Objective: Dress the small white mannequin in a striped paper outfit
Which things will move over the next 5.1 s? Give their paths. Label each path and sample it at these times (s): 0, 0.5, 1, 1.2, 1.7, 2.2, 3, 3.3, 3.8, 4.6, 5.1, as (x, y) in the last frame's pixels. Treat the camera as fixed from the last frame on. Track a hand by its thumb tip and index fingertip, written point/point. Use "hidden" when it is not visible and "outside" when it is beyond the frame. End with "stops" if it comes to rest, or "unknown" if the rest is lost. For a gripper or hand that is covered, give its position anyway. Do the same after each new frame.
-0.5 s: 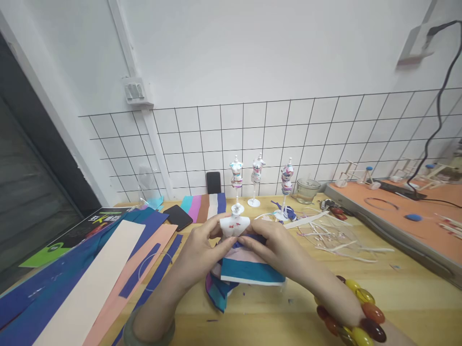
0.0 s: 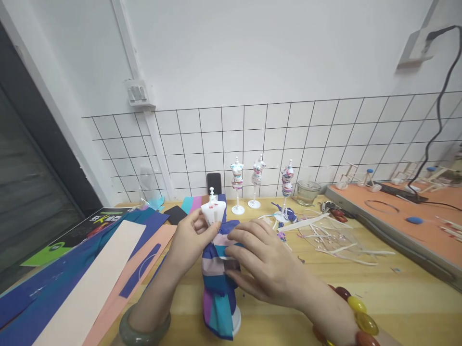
small white mannequin with layered skirt: (214, 216) (211, 214) (223, 226) (224, 231) (229, 234) stops
blue, pink and teal striped paper piece: (225, 244) (225, 247) (231, 259) (234, 265) stops
left hand: (223, 222)/(219, 207) (220, 218)/(216, 206) (226, 233)/(223, 209) (231, 238)/(232, 218) (232, 241)/(236, 223) (236, 247)/(238, 225) (237, 241)/(238, 231) (238, 243)/(238, 231) (235, 242)/(238, 231) stops
right hand: (232, 265)/(228, 254) (239, 273)/(226, 269) (246, 246)/(237, 241) (239, 239)/(239, 243) (235, 246)/(243, 251) (237, 244)/(244, 252) (236, 241)/(244, 251) (236, 241)/(242, 250) (235, 242)/(236, 248) (239, 243)/(244, 252) (238, 246)/(236, 251)

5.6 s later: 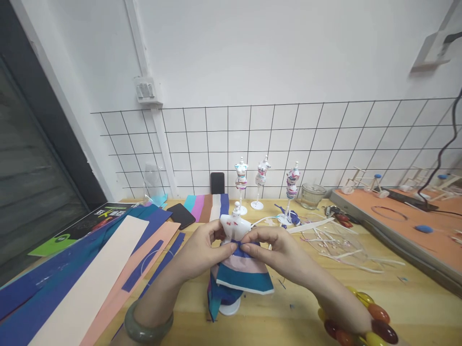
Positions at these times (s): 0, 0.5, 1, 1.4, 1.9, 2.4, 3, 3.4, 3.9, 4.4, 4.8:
blue, pink and teal striped paper piece: (243, 267) (244, 268) (244, 267) (242, 266) (239, 265) (241, 267) (243, 270) (250, 275) (247, 272) (245, 269) (245, 268)
left hand: (238, 245)/(243, 232) (238, 247)/(246, 231) (238, 247)/(248, 232) (237, 243)/(248, 230) (234, 240)/(244, 229) (239, 245)/(241, 231) (234, 243)/(238, 220) (233, 243)/(238, 220) (233, 246)/(238, 216) (231, 247)/(238, 214) (231, 245)/(236, 212)

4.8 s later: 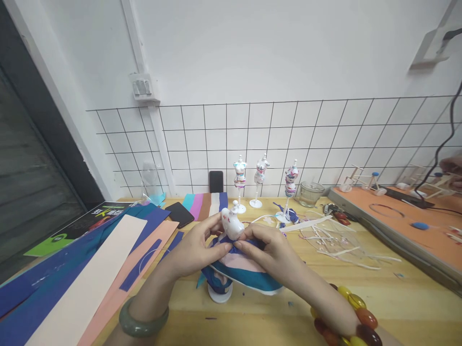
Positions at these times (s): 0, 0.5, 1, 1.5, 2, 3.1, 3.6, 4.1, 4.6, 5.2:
left hand: (230, 244)/(234, 210) (231, 243)/(238, 215) (233, 236)/(242, 214) (236, 243)/(240, 215) (232, 241)/(237, 213) (229, 239)/(239, 218) (228, 242)/(241, 217) (229, 244)/(244, 223) (230, 243)/(243, 220) (236, 237)/(239, 224)

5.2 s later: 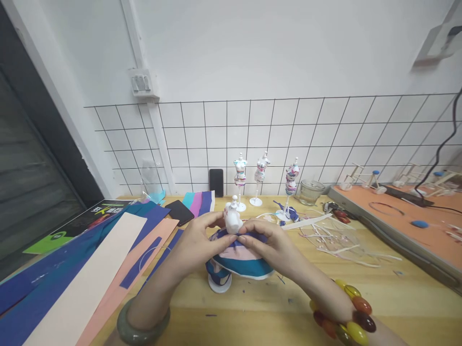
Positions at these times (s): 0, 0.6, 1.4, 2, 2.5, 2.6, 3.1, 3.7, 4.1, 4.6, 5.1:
small white mannequin with layered skirt: (232, 224) (216, 214) (215, 212) (232, 229) (235, 228) (237, 227) stops
blue, pink and teal striped paper piece: (241, 257) (220, 244) (219, 243) (239, 273) (238, 268) (238, 267) (245, 269) (244, 265) (246, 265) (254, 273) (248, 264)
left hand: (237, 234)/(240, 222) (226, 219)/(222, 217) (224, 219)/(224, 214) (233, 246)/(229, 208) (235, 241)/(234, 207) (235, 239)/(235, 207) (239, 242)/(239, 208) (234, 242)/(238, 207) (235, 242)/(238, 208) (234, 243)/(238, 207) (236, 241)/(236, 205)
right hand: (240, 237)/(237, 238) (237, 254)/(222, 245) (232, 272)/(219, 269) (239, 239)/(244, 248) (237, 247)/(246, 259) (237, 244)/(246, 257) (238, 241)/(244, 254) (240, 240)/(246, 253) (240, 245)/(245, 249) (242, 246)/(242, 254) (243, 239)/(246, 248)

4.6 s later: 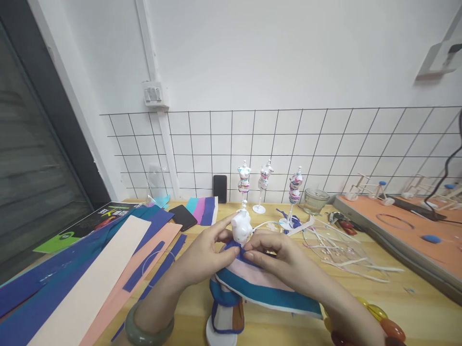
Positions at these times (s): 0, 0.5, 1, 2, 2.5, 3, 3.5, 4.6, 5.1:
blue, pink and teal striped paper piece: (256, 281) (251, 272) (256, 280) (252, 272) (254, 271) (252, 272) (253, 269) (258, 274) (257, 271)
left hand: (237, 249)/(242, 214) (239, 248)/(240, 212) (240, 247)/(241, 213) (239, 253)/(242, 213) (239, 253)/(242, 214) (246, 246)/(244, 212) (241, 244)/(242, 214) (242, 248)/(248, 221) (243, 245)/(248, 222)
right hand: (246, 253)/(245, 261) (246, 246)/(249, 255) (246, 257)/(244, 263) (244, 247)/(248, 256) (244, 247)/(251, 255) (243, 247)/(246, 254) (244, 248)/(241, 252) (246, 250)/(246, 259) (248, 246)/(249, 258)

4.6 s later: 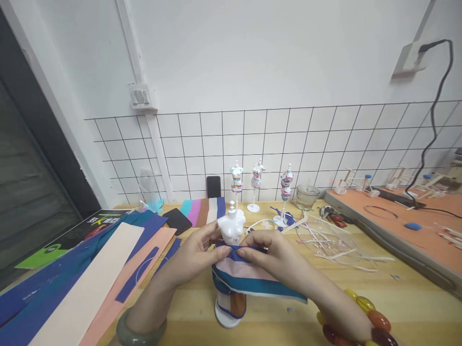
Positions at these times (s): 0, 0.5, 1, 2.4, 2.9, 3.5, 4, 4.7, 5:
small white mannequin with layered skirt: (232, 232) (232, 231) (235, 231) (231, 227) (214, 219) (212, 220) (214, 220) (234, 231) (235, 231)
blue, pink and teal striped paper piece: (250, 274) (249, 271) (248, 273) (243, 264) (226, 245) (229, 245) (228, 247) (238, 266) (243, 268)
left hand: (233, 249)/(240, 221) (235, 245)/(239, 223) (235, 248)/(242, 218) (234, 236)/(233, 219) (224, 224)/(220, 218) (222, 223)/(220, 218) (222, 223)/(221, 218) (238, 241)/(242, 224) (237, 241)/(241, 223)
right hand: (239, 251)/(239, 259) (240, 246)/(241, 259) (241, 251)/(237, 257) (241, 246)/(240, 241) (230, 262)/(221, 259) (227, 292)/(219, 290) (228, 279)/(217, 274) (242, 240)/(243, 242) (239, 250)/(241, 252)

